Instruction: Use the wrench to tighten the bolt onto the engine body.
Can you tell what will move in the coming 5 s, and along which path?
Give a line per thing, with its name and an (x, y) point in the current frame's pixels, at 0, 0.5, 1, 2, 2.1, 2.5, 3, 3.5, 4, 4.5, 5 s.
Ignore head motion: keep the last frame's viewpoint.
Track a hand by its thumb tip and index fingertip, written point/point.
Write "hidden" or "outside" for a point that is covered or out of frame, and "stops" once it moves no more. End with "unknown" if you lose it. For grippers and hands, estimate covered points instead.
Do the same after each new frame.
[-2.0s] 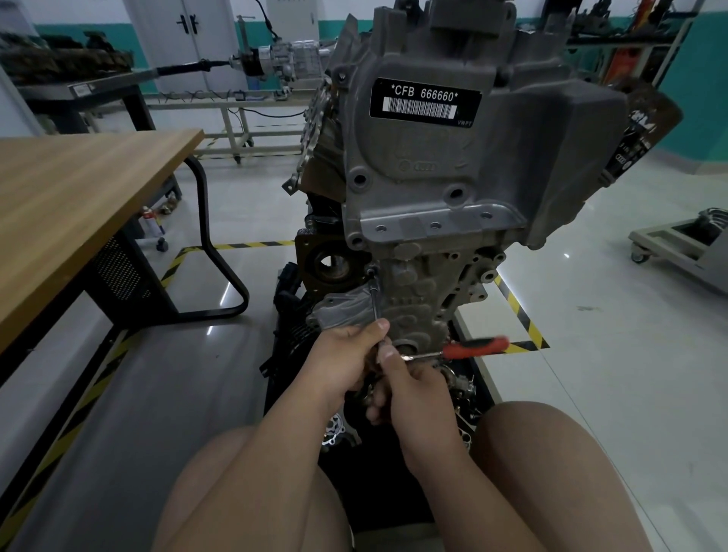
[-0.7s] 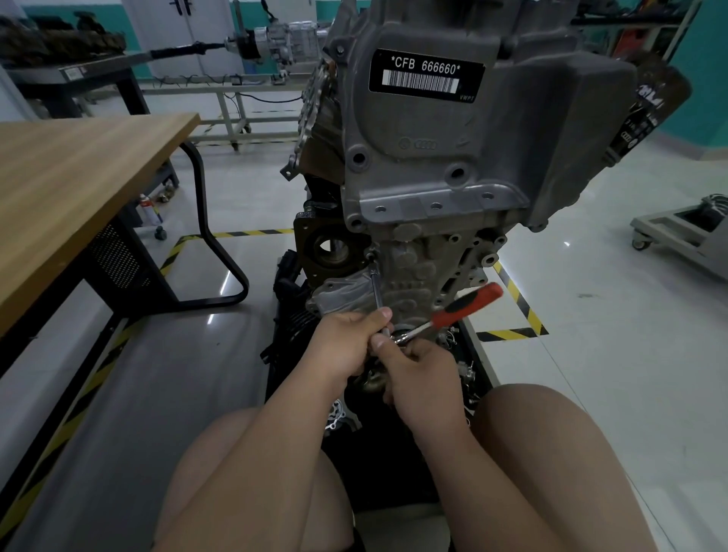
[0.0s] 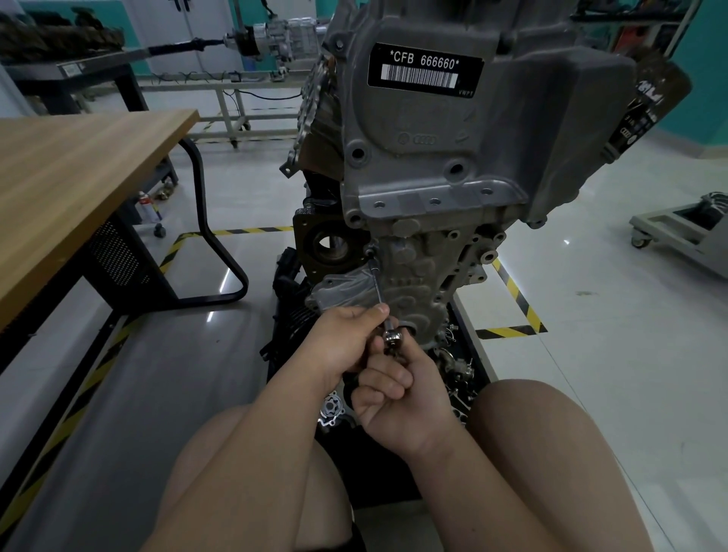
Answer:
red-handled ratchet wrench: (392, 338) (407, 319) (427, 323) (400, 340) (397, 340) (382, 311) (384, 302) (413, 310) (438, 344) (444, 351) (434, 358)
small metal bolt: hidden hidden hidden hidden hidden hidden hidden hidden (341, 317) (335, 297) (334, 303)
left hand: (386, 302)/(398, 326) (390, 306)/(394, 329) (386, 301)/(396, 324) (388, 298)/(397, 324) (388, 298)/(395, 324) (390, 298)/(390, 320) (391, 301)/(393, 322) (387, 295)/(383, 322) (341, 319)/(349, 310) (340, 292)/(347, 298) (335, 295)/(345, 301)
right hand: (396, 319)/(376, 341) (371, 334)/(395, 350) (386, 321)/(382, 365) (402, 323)/(377, 341) (399, 322)/(368, 331) (363, 331)/(388, 339) (367, 301)/(390, 323) (383, 304)/(383, 344) (406, 339)/(397, 383) (405, 350)/(387, 389) (402, 368)/(396, 408)

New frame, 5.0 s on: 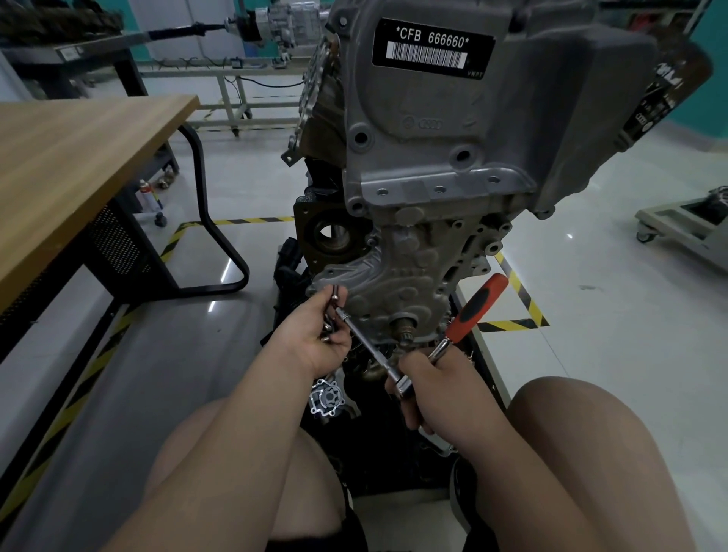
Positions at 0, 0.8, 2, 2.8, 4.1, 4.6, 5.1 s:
red-handled ratchet wrench: (437, 351) (422, 357) (373, 351) (357, 358) (345, 359) stops
small metal bolt: (336, 294) (331, 294) (334, 280) stops
left hand: (336, 285)/(347, 291) (330, 284)/(338, 291) (329, 263)/(321, 293) (347, 308)/(350, 331) (342, 316)/(352, 343) (343, 317)/(346, 346) (345, 315)/(352, 342)
right hand: (404, 360)/(397, 400) (386, 361)/(367, 395) (344, 340)/(333, 381) (356, 336)/(333, 345) (348, 347)/(323, 347) (346, 350)/(321, 363) (339, 347)/(319, 355)

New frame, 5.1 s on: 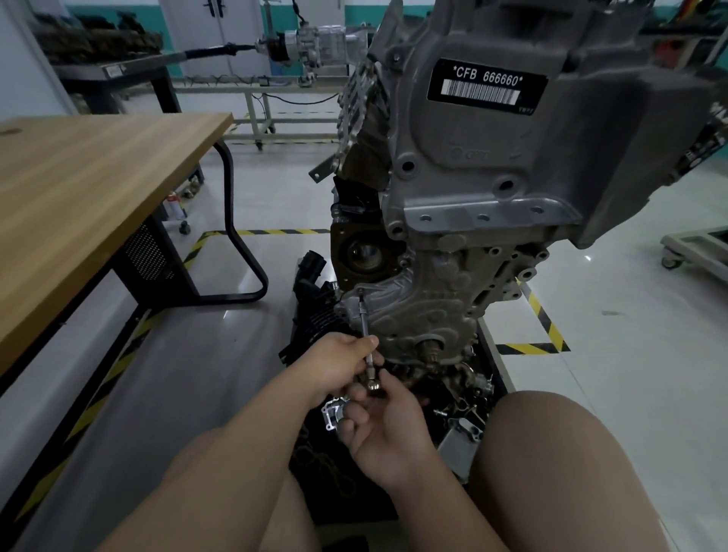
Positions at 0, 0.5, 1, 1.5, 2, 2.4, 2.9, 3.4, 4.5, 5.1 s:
red-handled ratchet wrench: (374, 385) (381, 379) (397, 376) (372, 380) (366, 384) (387, 377) (375, 381) (369, 383) (375, 382) (395, 385)
right hand: (369, 367)/(350, 375) (384, 362)/(363, 372) (371, 371)/(374, 361) (375, 366)/(352, 370) (371, 363)/(343, 392) (352, 376)/(367, 412) (383, 366)/(356, 384) (375, 364)/(345, 399) (384, 364)/(358, 386) (360, 370)/(353, 412)

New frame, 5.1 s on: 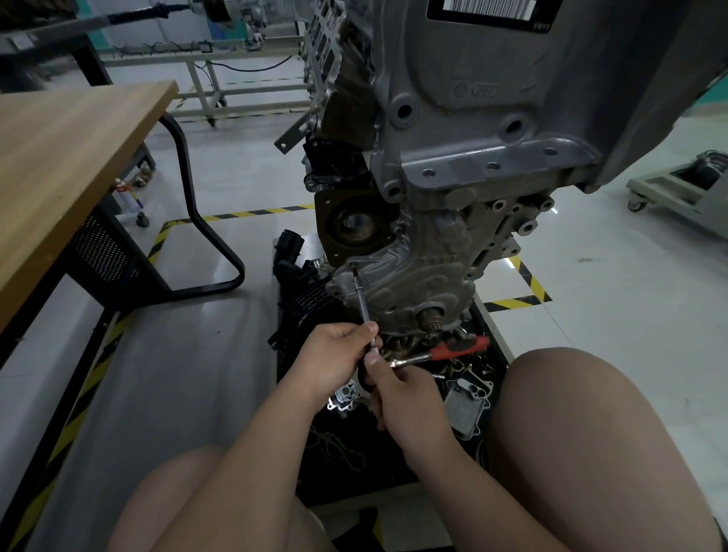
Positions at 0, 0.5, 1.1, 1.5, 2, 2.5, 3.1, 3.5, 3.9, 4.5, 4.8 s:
red-handled ratchet wrench: (405, 361) (410, 357) (383, 361) (400, 363) (408, 353) (379, 361) (405, 361) (403, 360) (376, 368) (402, 357) (388, 354)
right hand: (367, 351)/(365, 395) (371, 350)/(366, 390) (385, 336)/(367, 370) (376, 342)/(359, 388) (364, 357)/(370, 384) (380, 341)/(368, 372) (366, 352)/(370, 390) (376, 343)/(358, 379) (381, 351)/(366, 376) (365, 352)/(365, 384) (358, 361)/(367, 372)

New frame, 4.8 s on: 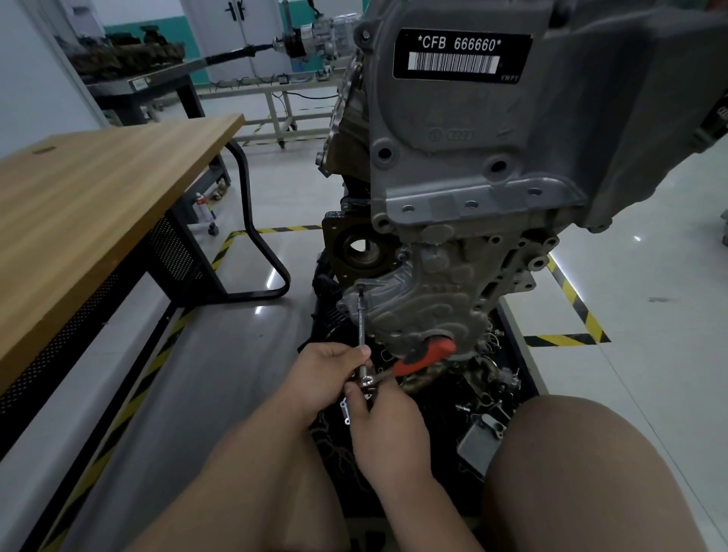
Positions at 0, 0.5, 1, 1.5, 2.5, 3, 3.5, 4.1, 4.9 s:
red-handled ratchet wrench: (380, 377) (363, 381) (376, 390) (379, 379) (378, 391) (381, 382) (361, 384) stops
right hand: (348, 379)/(359, 391) (370, 364)/(343, 393) (358, 369)/(333, 402) (346, 380)/(358, 408) (354, 372)/(330, 401) (342, 376)/(354, 413) (370, 369)/(344, 395) (361, 369)/(334, 390) (368, 369)/(340, 394)

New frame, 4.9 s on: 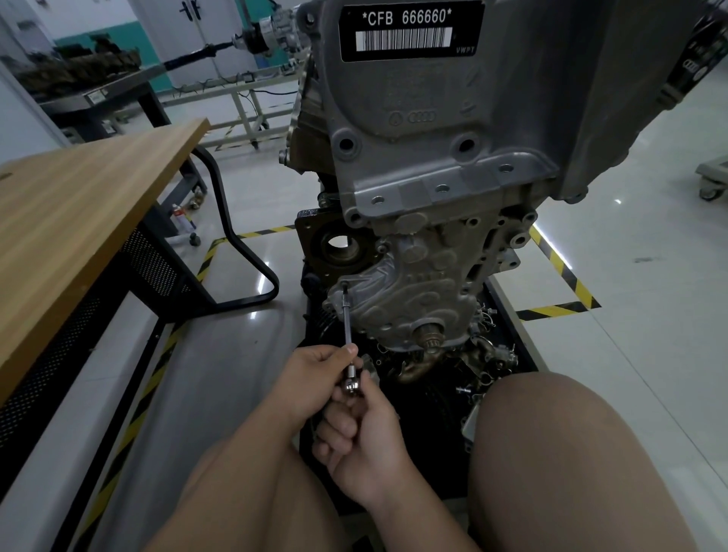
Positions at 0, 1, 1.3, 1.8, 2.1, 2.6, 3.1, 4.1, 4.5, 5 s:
red-handled ratchet wrench: (351, 384) (378, 380) (379, 385) (352, 385) (345, 384) (380, 382) (355, 380) (383, 373) stops
right hand: (360, 367)/(333, 397) (337, 377)/(346, 405) (343, 374)/(338, 412) (358, 367)/(335, 397) (352, 364)/(327, 399) (360, 363)/(339, 417) (363, 366)/(338, 393) (354, 367)/(351, 395) (357, 359)/(344, 380) (369, 358)/(345, 381)

